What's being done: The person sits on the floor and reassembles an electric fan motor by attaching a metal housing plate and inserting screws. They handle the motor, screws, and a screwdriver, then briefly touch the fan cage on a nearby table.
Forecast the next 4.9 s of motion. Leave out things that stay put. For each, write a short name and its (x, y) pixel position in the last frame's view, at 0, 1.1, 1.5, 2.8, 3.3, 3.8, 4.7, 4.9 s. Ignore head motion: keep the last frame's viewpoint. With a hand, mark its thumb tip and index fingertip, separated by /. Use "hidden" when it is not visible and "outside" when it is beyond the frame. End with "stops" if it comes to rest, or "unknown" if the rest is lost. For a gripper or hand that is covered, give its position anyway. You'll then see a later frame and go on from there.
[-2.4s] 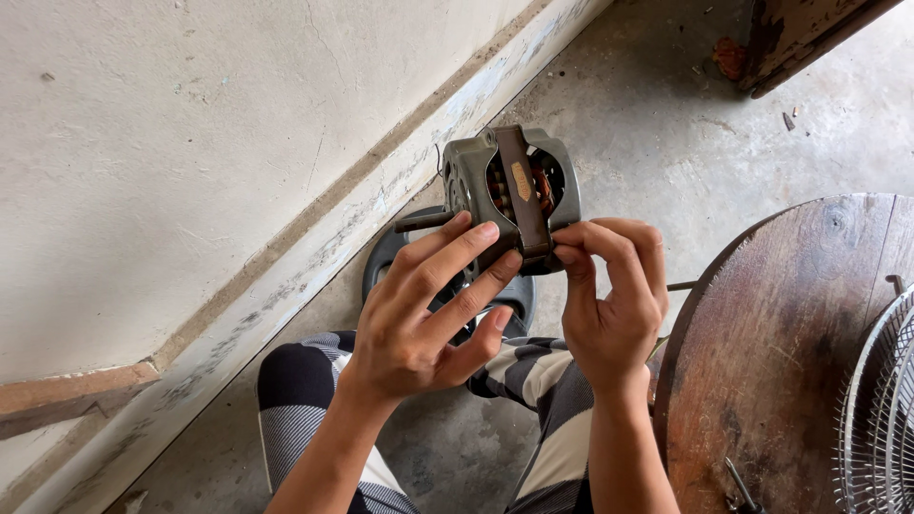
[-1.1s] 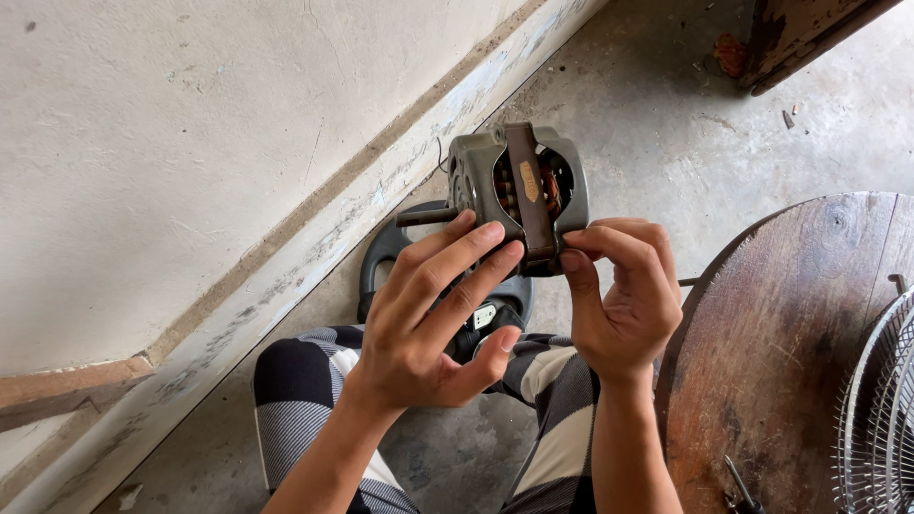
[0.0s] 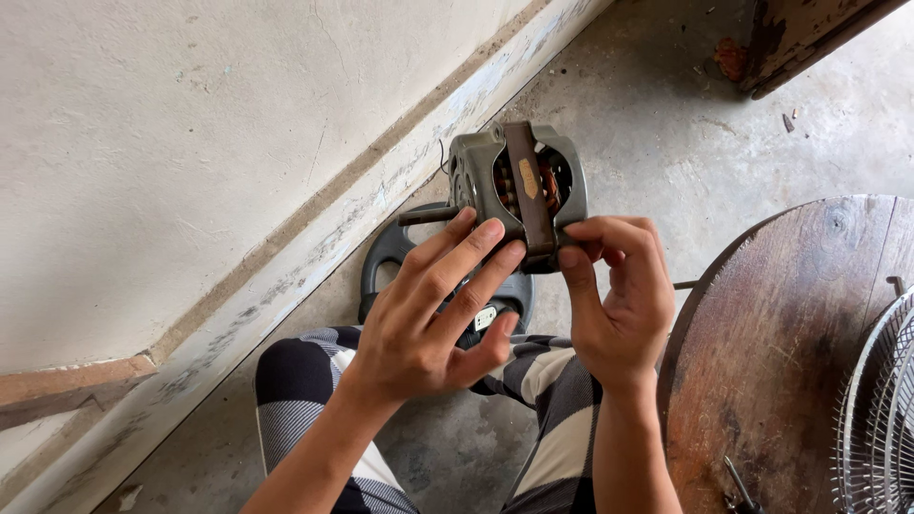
left hand: (510, 316)/(515, 256) (509, 314)/(520, 268) (508, 312)/(518, 266) (504, 312)/(519, 273) (508, 320)/(521, 276) (502, 326)/(515, 281) (504, 323)/(512, 265) (510, 322)/(517, 270)

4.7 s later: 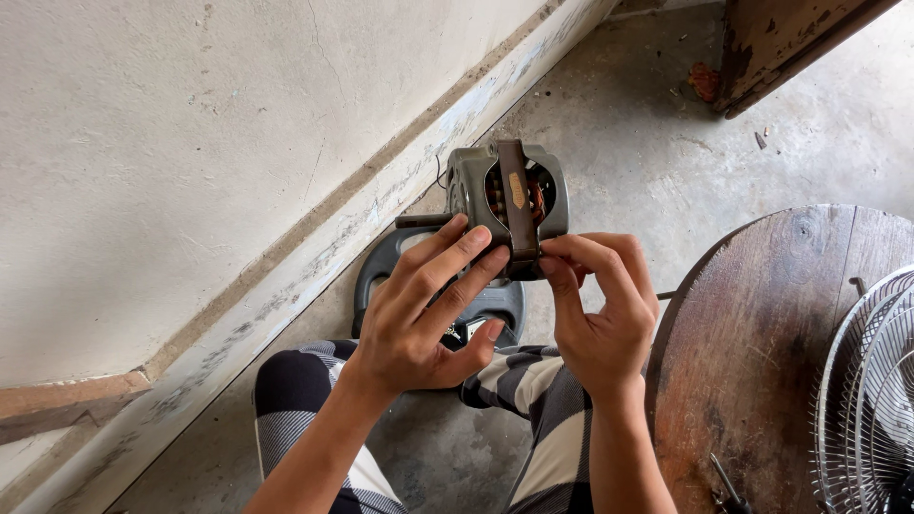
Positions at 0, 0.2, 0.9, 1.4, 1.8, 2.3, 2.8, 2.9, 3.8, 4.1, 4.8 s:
left hand: (496, 315)/(502, 259) (501, 314)/(506, 263) (497, 316)/(508, 263) (500, 316)/(510, 269) (498, 315)/(508, 266) (491, 308)/(502, 258) (495, 314)/(509, 272) (496, 315)/(509, 272) (493, 309)/(511, 266) (490, 309)/(511, 267) (512, 350)/(514, 297)
right hand: (545, 254)/(554, 239) (555, 247)/(555, 233) (551, 253)/(561, 240) (548, 249)/(555, 238) (547, 251)/(551, 244) (545, 256)/(553, 242) (551, 257)/(554, 249) (552, 258)/(555, 250) (551, 252)/(557, 243) (559, 250)/(560, 240) (593, 326)/(599, 298)

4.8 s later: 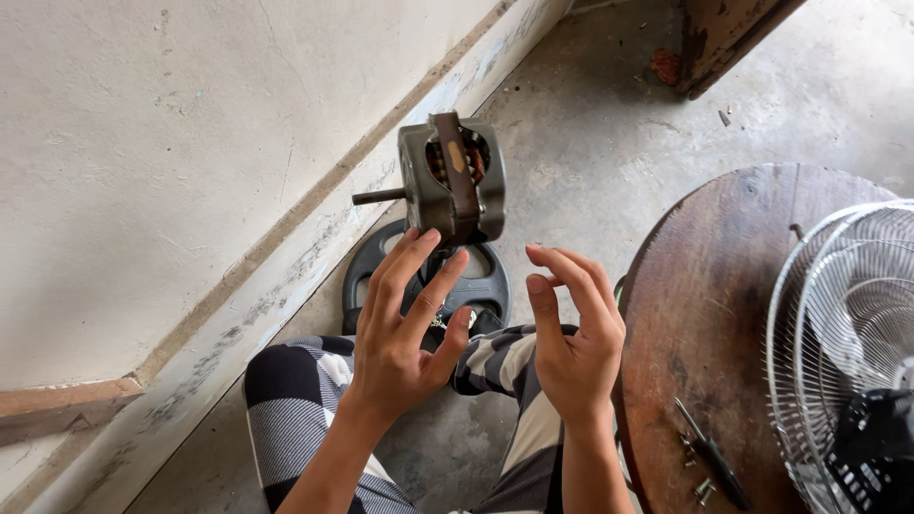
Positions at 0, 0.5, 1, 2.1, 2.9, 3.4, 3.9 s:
black-handled screwdriver: (710, 451) (710, 451) (710, 451) (709, 446) (711, 440) (638, 442) (487, 409)
left hand: (465, 308)/(460, 257) (554, 399)/(561, 354) (673, 472)/(685, 433) (689, 447)/(704, 414) (688, 450)/(691, 421) (652, 472)/(636, 439) (503, 435)/(491, 411)
right hand: (533, 277)/(534, 250) (629, 386)/(633, 359) (731, 472)/(737, 446) (720, 476)/(734, 456) (720, 474)/(736, 460) (653, 484)/(668, 458) (506, 455)/(511, 415)

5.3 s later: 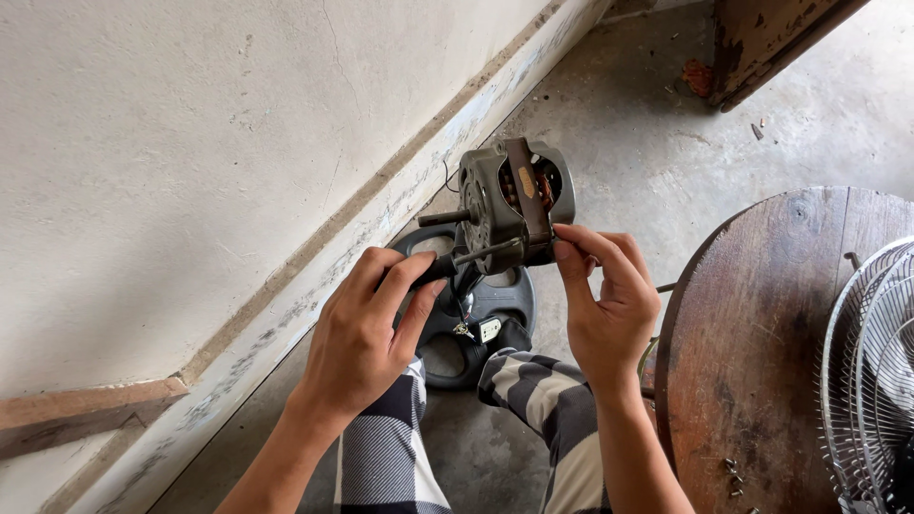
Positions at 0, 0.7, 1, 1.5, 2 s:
black-handled screwdriver: (443, 266) (434, 255) (434, 250) (433, 252) (430, 236)
left hand: (438, 290)/(429, 265) (432, 285)/(428, 260) (431, 277)/(428, 246) (427, 282)/(426, 238) (437, 257)/(426, 240)

